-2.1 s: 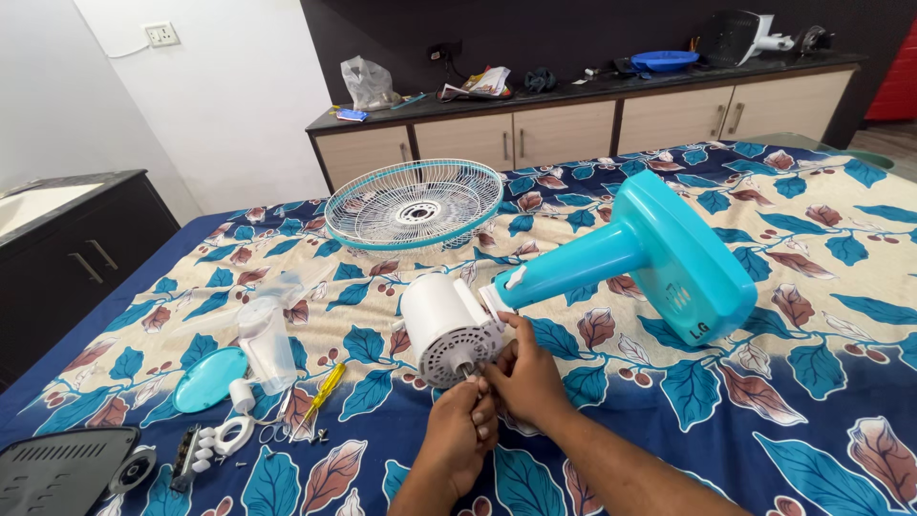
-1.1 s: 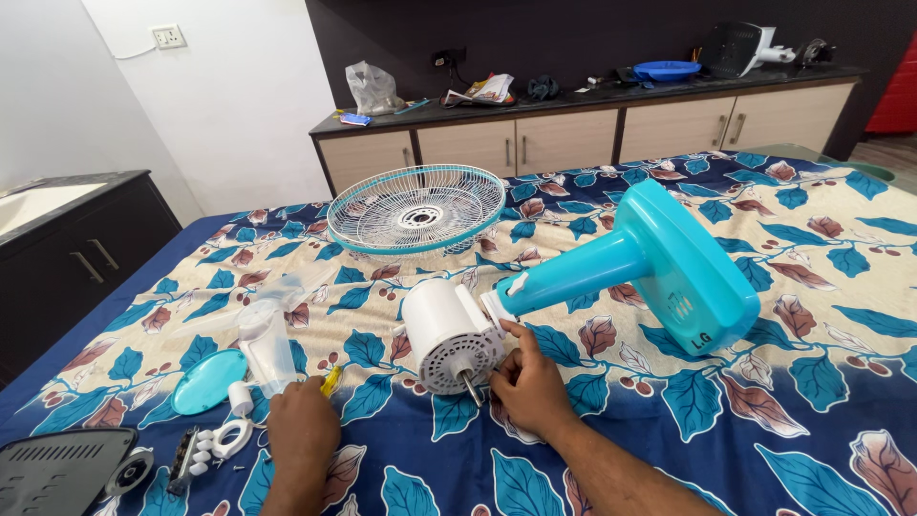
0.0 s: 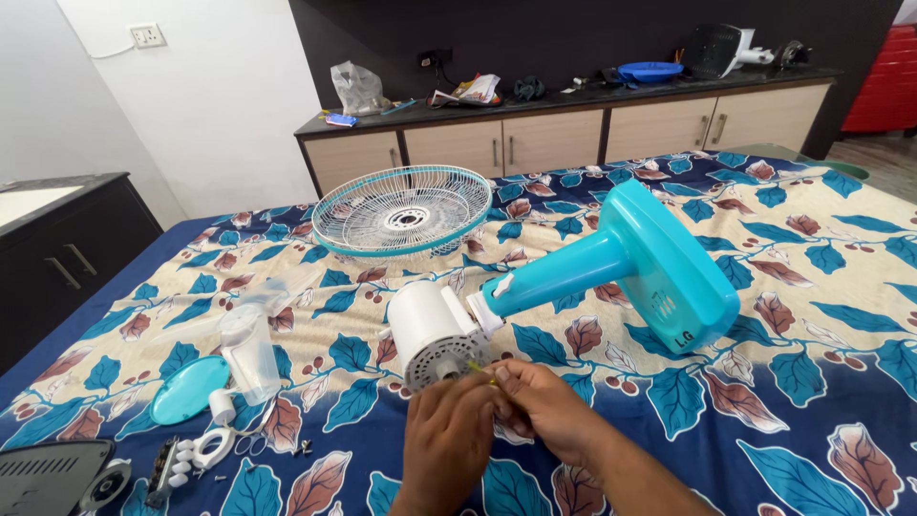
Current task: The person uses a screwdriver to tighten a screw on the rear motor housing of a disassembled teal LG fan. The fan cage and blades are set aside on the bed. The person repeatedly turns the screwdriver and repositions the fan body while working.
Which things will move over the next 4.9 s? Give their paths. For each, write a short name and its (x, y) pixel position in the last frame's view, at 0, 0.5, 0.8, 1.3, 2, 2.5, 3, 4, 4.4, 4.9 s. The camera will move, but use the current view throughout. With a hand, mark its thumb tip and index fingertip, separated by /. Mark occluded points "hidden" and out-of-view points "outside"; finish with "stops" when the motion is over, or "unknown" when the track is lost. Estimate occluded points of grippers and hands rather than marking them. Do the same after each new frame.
yellow screwdriver: (486, 376) (486, 408) (484, 405) (487, 396) (481, 383) (482, 391) stops
left hand: (487, 409)/(485, 392) (449, 383)/(461, 400) (461, 388)/(473, 398) (463, 391)/(471, 388) (461, 392)/(470, 392) (462, 392)/(470, 398) (462, 392)/(470, 401) (447, 382)/(464, 399) (450, 380)/(467, 399) (455, 382)/(466, 404)
right hand: (502, 368)/(483, 385) (478, 409)/(477, 408) (476, 404)/(473, 404) (474, 377)/(473, 397) (474, 382)/(474, 390) (471, 382)/(475, 385) (475, 385)/(478, 385) (476, 382)/(477, 386) (480, 390)/(473, 392) (481, 385)/(479, 396)

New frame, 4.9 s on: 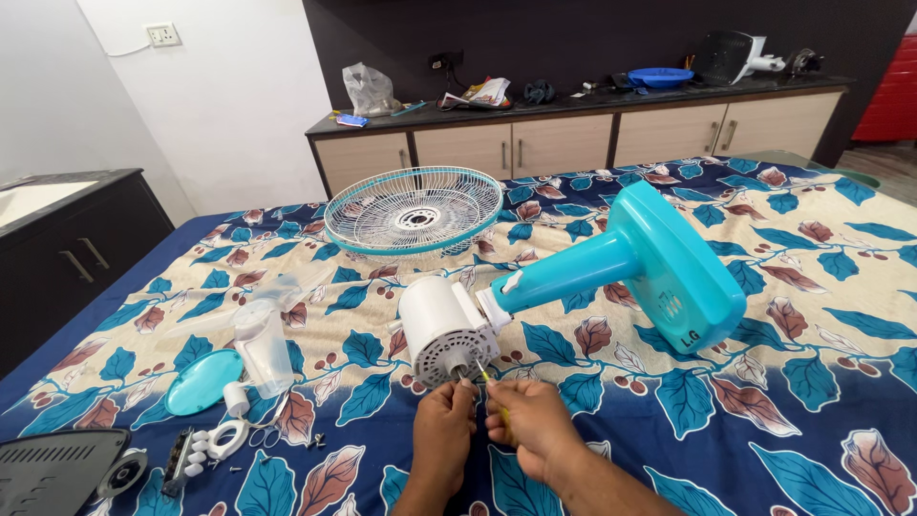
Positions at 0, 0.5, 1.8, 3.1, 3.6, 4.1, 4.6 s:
yellow screwdriver: (496, 394) (498, 397) (493, 384) (490, 378) (492, 377) (504, 389) (491, 367)
right hand: (494, 384)/(491, 395) (490, 381)/(494, 392) (492, 382)/(487, 394) (488, 374)/(486, 390) (491, 384)/(490, 379) (501, 367)/(493, 370) (497, 381)/(499, 372)

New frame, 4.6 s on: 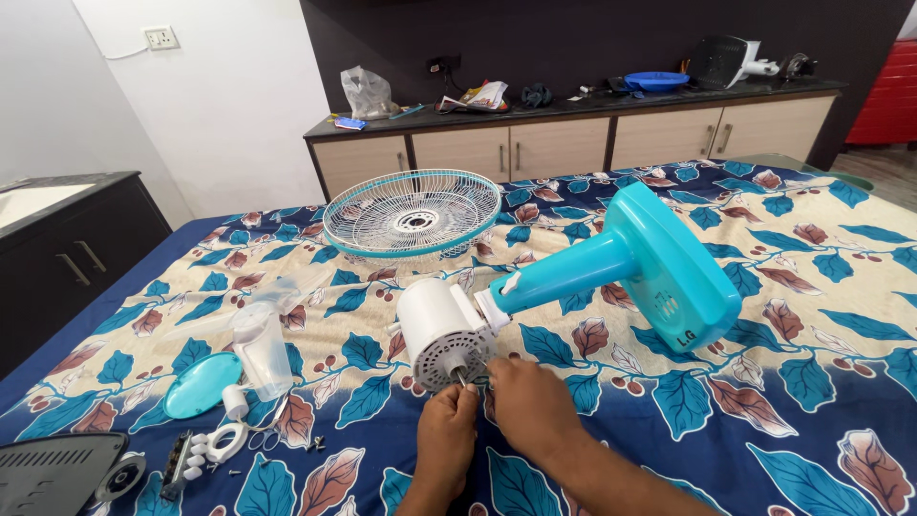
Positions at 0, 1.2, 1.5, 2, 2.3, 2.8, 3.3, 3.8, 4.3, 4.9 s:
yellow screwdriver: (490, 370) (496, 395) (542, 380) (534, 390) (492, 394) (475, 390) (463, 379) (472, 396) (466, 398) (472, 381)
left hand: (473, 388)/(482, 412) (464, 386)/(473, 410) (465, 387)/(471, 417) (456, 384)/(463, 398) (450, 386)/(444, 383) (455, 391)/(443, 380) (452, 387)/(456, 385) (469, 393)/(449, 373) (489, 435)/(454, 374) (438, 398)/(455, 388)
right hand: (496, 384)/(498, 375) (501, 378)/(492, 385) (549, 354)/(530, 357) (534, 366)/(514, 373) (488, 412)/(489, 362) (467, 397)/(464, 368) (461, 391)/(474, 376) (463, 372)/(471, 375) (461, 380)/(466, 387) (468, 391)/(484, 383)

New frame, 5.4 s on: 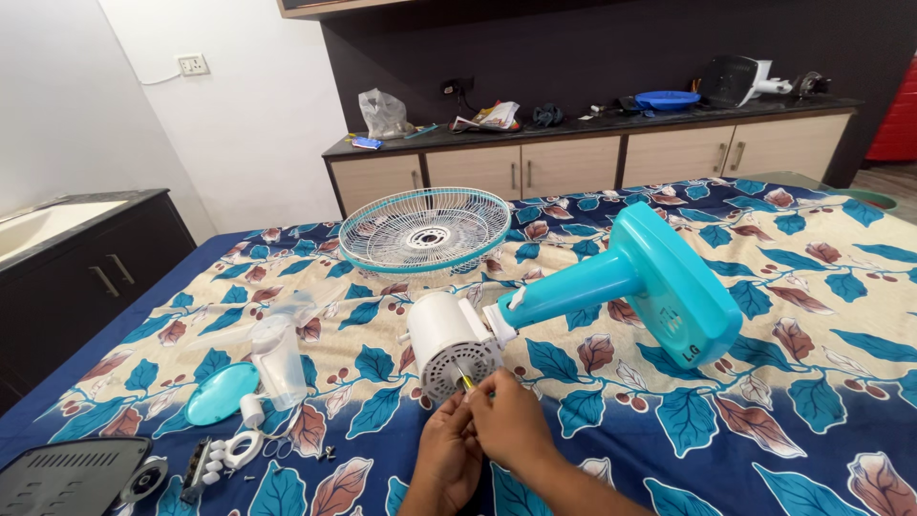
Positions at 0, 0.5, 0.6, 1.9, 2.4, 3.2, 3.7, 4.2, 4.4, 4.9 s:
yellow screwdriver: (470, 384) (476, 383) (469, 379) (492, 394) (508, 394) (494, 381) (496, 385) (488, 382) (502, 398) (486, 383)
right hand: (473, 389)/(483, 392) (472, 388)/(480, 375) (474, 386)/(482, 381) (482, 368)/(480, 384) (506, 395)/(503, 382) (506, 396)/(498, 385) (493, 379)/(491, 386) (493, 383)/(499, 386) (503, 376)/(502, 389) (495, 380)/(501, 390)

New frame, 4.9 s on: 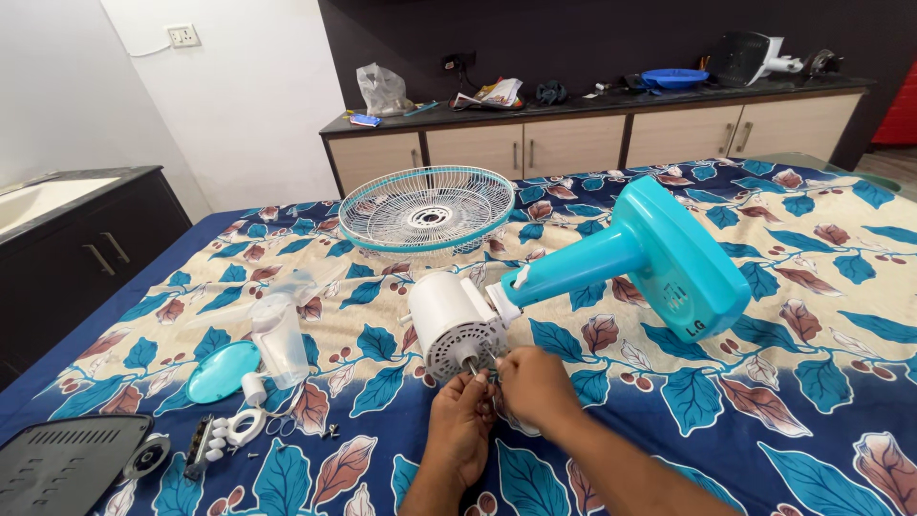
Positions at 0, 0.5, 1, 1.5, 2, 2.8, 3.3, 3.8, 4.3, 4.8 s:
yellow screwdriver: (497, 361) (520, 399) (517, 417) (282, 417) (317, 425) stops
small dark screw: (334, 429) (334, 429) (334, 429) (334, 429) hidden hidden hidden (496, 416) (533, 386) (530, 372)
left hand: (483, 373)/(484, 379) (473, 375)/(480, 382) (512, 442)/(507, 422) (302, 422)/(283, 416) (328, 428)/(337, 417) (333, 423)/(331, 422) (367, 412)/(365, 411) (502, 423)/(496, 423) (469, 373)/(481, 378) (469, 332)/(488, 336)
right hand: (501, 360)/(507, 370) (525, 365)/(513, 372) (516, 402)/(512, 397) (524, 397)/(514, 394) (527, 393)/(517, 392) (526, 394)/(518, 392) (525, 393)/(517, 391) (509, 430)/(503, 419) (536, 379)/(534, 385) (546, 366)/(531, 374)

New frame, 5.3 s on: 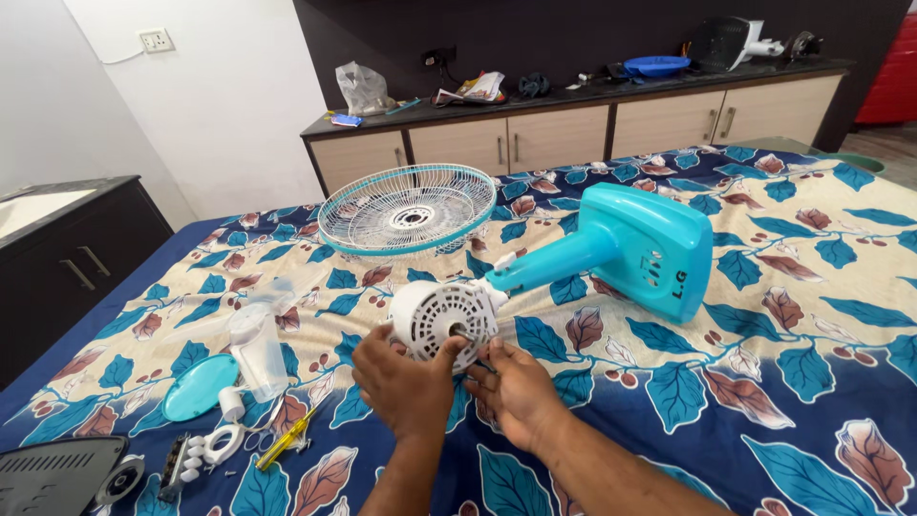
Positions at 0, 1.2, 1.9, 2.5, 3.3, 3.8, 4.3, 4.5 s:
left hand: (464, 341)/(389, 328) (448, 375)/(406, 348) (444, 378)/(407, 347) (446, 375)/(406, 348) (446, 364)/(411, 363) (449, 365)/(412, 363) (425, 382)/(404, 375) (345, 385)/(342, 379)
right hand: (497, 342)/(481, 347) (457, 359)/(461, 356) (454, 357)/(455, 355) (452, 359)/(456, 360) (460, 365)/(465, 353) (455, 361)/(466, 357) (459, 361)/(469, 366) (457, 362)/(468, 367)

